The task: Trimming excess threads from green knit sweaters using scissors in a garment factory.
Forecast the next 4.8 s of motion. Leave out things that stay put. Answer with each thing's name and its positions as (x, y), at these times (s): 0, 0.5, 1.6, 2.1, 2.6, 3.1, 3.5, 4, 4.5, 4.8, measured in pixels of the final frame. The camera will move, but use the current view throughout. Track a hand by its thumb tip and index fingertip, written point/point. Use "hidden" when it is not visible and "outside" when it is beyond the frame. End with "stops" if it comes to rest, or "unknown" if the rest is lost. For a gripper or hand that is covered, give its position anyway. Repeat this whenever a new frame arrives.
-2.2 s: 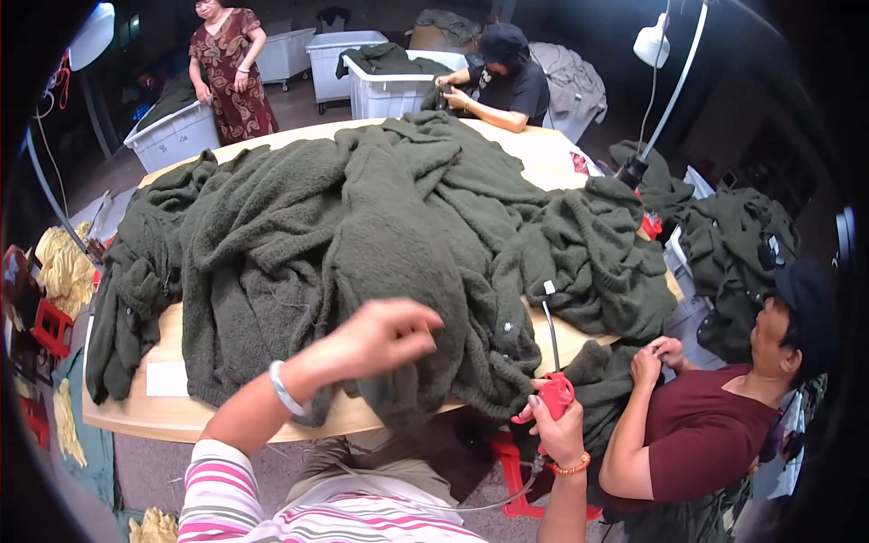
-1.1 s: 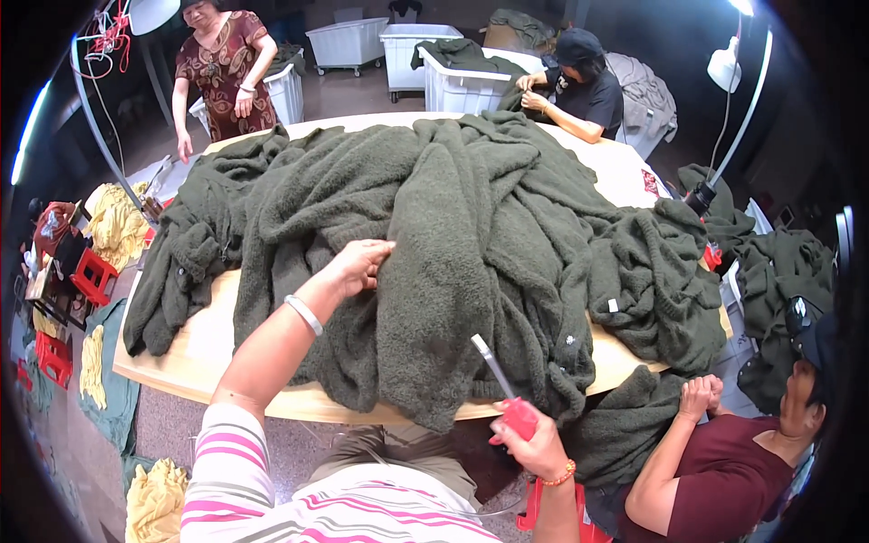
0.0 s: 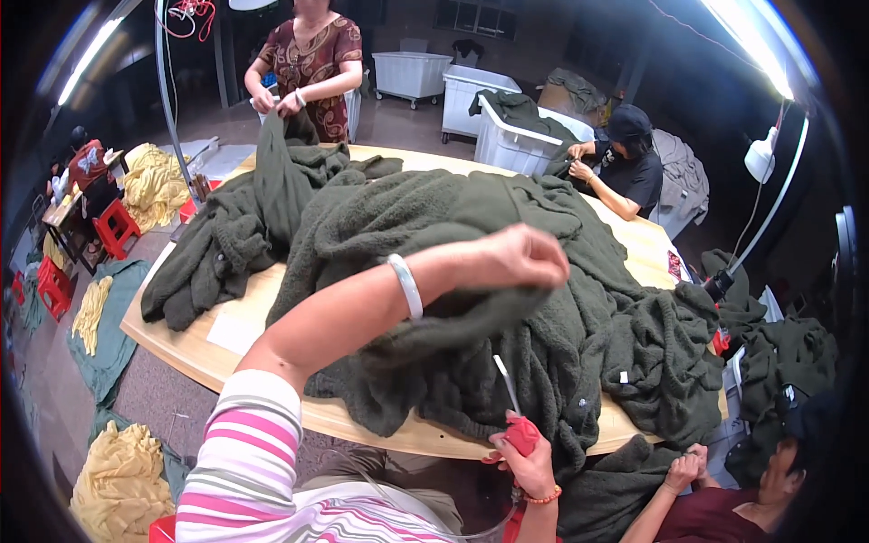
red air blow gun with hose: (520, 432) (535, 433) (547, 439) (548, 438) (554, 442) (539, 433) (541, 429) (548, 423) (544, 404) (533, 397)
green knit sweater: (434, 285) (439, 286) (458, 284) (437, 278) (402, 270) (387, 265) (413, 257) (427, 254) (413, 269) (413, 263)
left hand: (557, 269)/(559, 267) (402, 276)/(402, 246) (414, 322)/(417, 309) (406, 377)/(425, 343) (287, 287)/(307, 280) (387, 355)/(399, 335) (372, 271)/(371, 267) (384, 241)/(396, 224) (346, 179)/(326, 186) (351, 217)/(352, 205)
right hand: (498, 443)/(506, 418) (515, 440)/(520, 419) (524, 443)/(530, 424) (527, 443)/(532, 423) (533, 445)/(538, 427) (518, 439)/(524, 420) (519, 436)/(523, 418) (525, 427)/(530, 410) (520, 407)/(523, 393) (511, 401)/(515, 386)

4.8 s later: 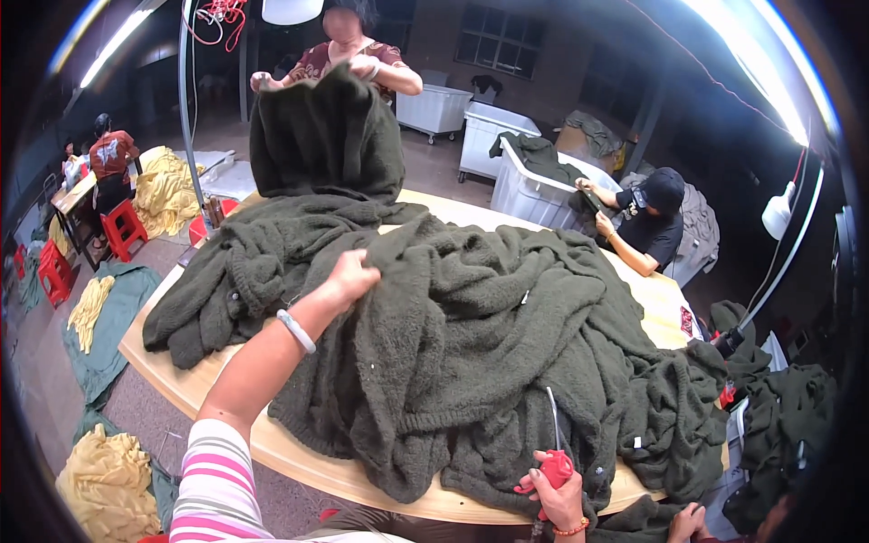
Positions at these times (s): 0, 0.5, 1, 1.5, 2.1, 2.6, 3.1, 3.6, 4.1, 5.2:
red air blow gun with hose: (555, 467) (519, 472) (461, 463) (442, 459) (428, 455) (444, 466) (441, 480) (457, 495) (443, 511) (445, 512)
green knit sweater: (441, 326) (430, 325) (413, 327) (417, 327) (418, 325) (418, 326) (423, 334) (417, 333) (414, 335) (406, 334)
left hand: (380, 273)/(380, 258) (351, 334)/(342, 314) (355, 350)/(355, 347) (365, 350)/(370, 351) (360, 352)/(363, 359) (363, 378)/(372, 383) (358, 377)/(370, 383) (387, 416)/(381, 420) (371, 411)/(375, 406) (376, 430)/(379, 427)
right hand: (534, 471)/(537, 455) (501, 479)/(505, 460) (446, 474)/(456, 448) (429, 471)/(441, 448) (414, 470)/(425, 450) (428, 481)/(440, 459) (429, 494)/(437, 473) (445, 504)/(454, 485) (435, 521)/(446, 505) (433, 522)/(443, 505)

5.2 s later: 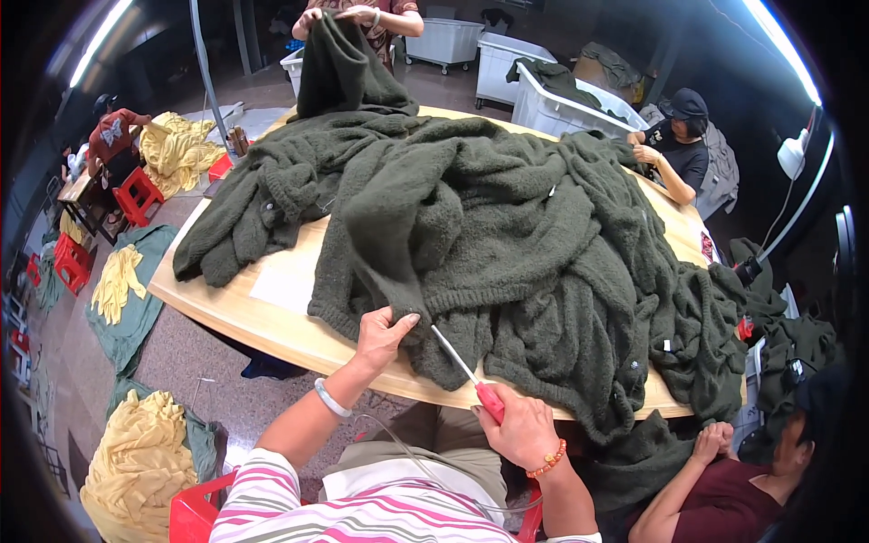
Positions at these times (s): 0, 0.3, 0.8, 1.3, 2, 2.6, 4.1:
red air blow gun with hose: (489, 399) (475, 405) (480, 406) (572, 384) (585, 382) (595, 391) (546, 378)
green knit sweater: (441, 224) (437, 224) (455, 223) (500, 206) (461, 214) (448, 217) (445, 217)
left hand: (416, 320)/(418, 318) (404, 314)/(408, 312) (376, 294)/(384, 284) (504, 267)/(506, 224) (361, 188)/(382, 189) (513, 268)/(532, 245) (459, 303)/(467, 266)
right hand: (478, 411)/(486, 393) (468, 422)/(475, 405) (475, 421)/(480, 403) (556, 388)/(561, 375) (570, 384)/(570, 373) (576, 393)/(577, 382) (533, 384)/(538, 370)

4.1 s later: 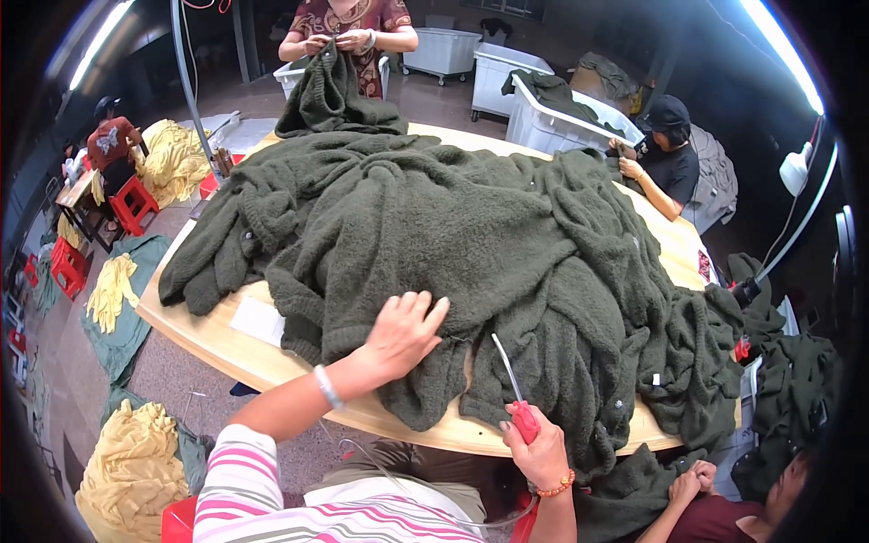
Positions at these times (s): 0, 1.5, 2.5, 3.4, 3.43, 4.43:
red air blow gun with hose: (523, 418) (511, 395) (509, 406) (499, 428) (502, 427) (483, 433)
left hand: (435, 340)/(443, 304) (459, 298)/(458, 284) (471, 309)/(466, 311) (445, 340)/(452, 334) (444, 340)/(451, 334) (415, 346)/(416, 345)
right hand: (508, 425)/(515, 410) (497, 403)/(507, 388) (499, 414)/(507, 403) (490, 436)/(501, 424) (489, 435)/(501, 424) (473, 443)/(482, 427)

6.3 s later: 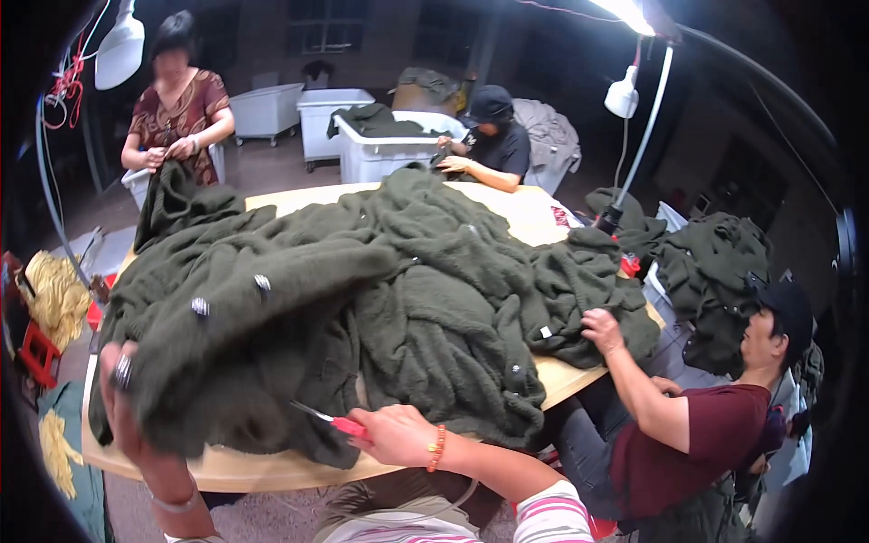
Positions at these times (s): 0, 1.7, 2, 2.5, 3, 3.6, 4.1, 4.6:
red air blow gun with hose: (348, 426) (549, 308) (518, 310) (536, 304) (507, 286) (465, 257) (465, 219) (520, 291)
green knit sweater: (251, 333) (449, 234) (413, 240) (373, 199) (338, 249) (338, 246) (332, 247) hidden
left hand: (148, 390)/(122, 348) (427, 229)/(427, 221) (452, 283)/(467, 258) (189, 179)/(202, 162) (228, 360)/(224, 332) (236, 353)/(232, 340) (227, 340)/(230, 337) unknown
right hand: (352, 440)/(354, 423) (535, 311)/(535, 312) (505, 318)/(507, 317) (524, 308)/(526, 310) (495, 292)/(501, 299) (457, 259)/(458, 261) (456, 222)/(450, 218) (508, 293)/(511, 300)

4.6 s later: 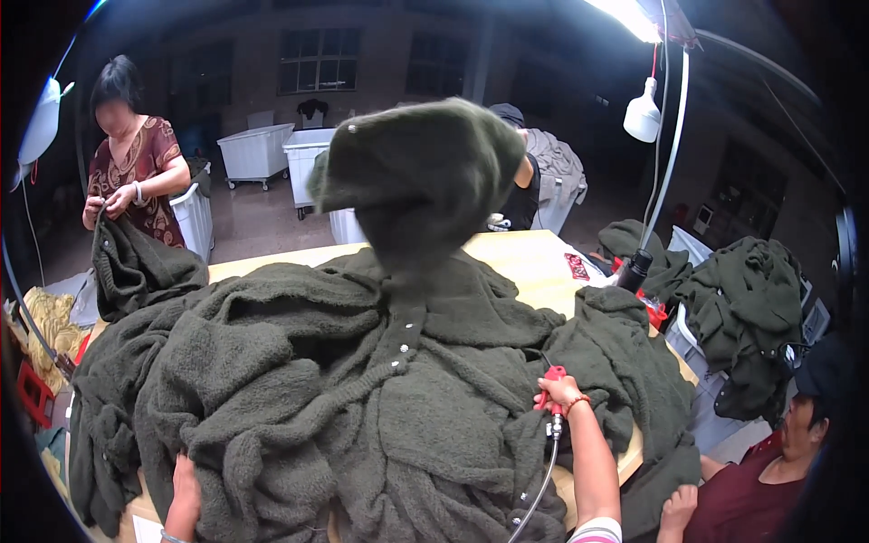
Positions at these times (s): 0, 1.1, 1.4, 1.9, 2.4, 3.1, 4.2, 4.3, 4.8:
red air blow gun with hose: (554, 380) (410, 318) (316, 424) (484, 504) (578, 502) (650, 332) (573, 471) (565, 483) (538, 516)
green knit sweater: hidden (266, 390) (260, 460) (271, 476) stops
green knit sweater: hidden (491, 318) (449, 352) (448, 379) (454, 377) (436, 370) (401, 443) stops
right hand: (540, 384)/(542, 391) (395, 340)/(383, 322) (304, 458)/(310, 441) (470, 522)/(474, 501) (557, 516)/(561, 499) (632, 336)/(634, 344) (552, 483)/(551, 466) (542, 495)/(541, 477) (515, 527)/(515, 508)

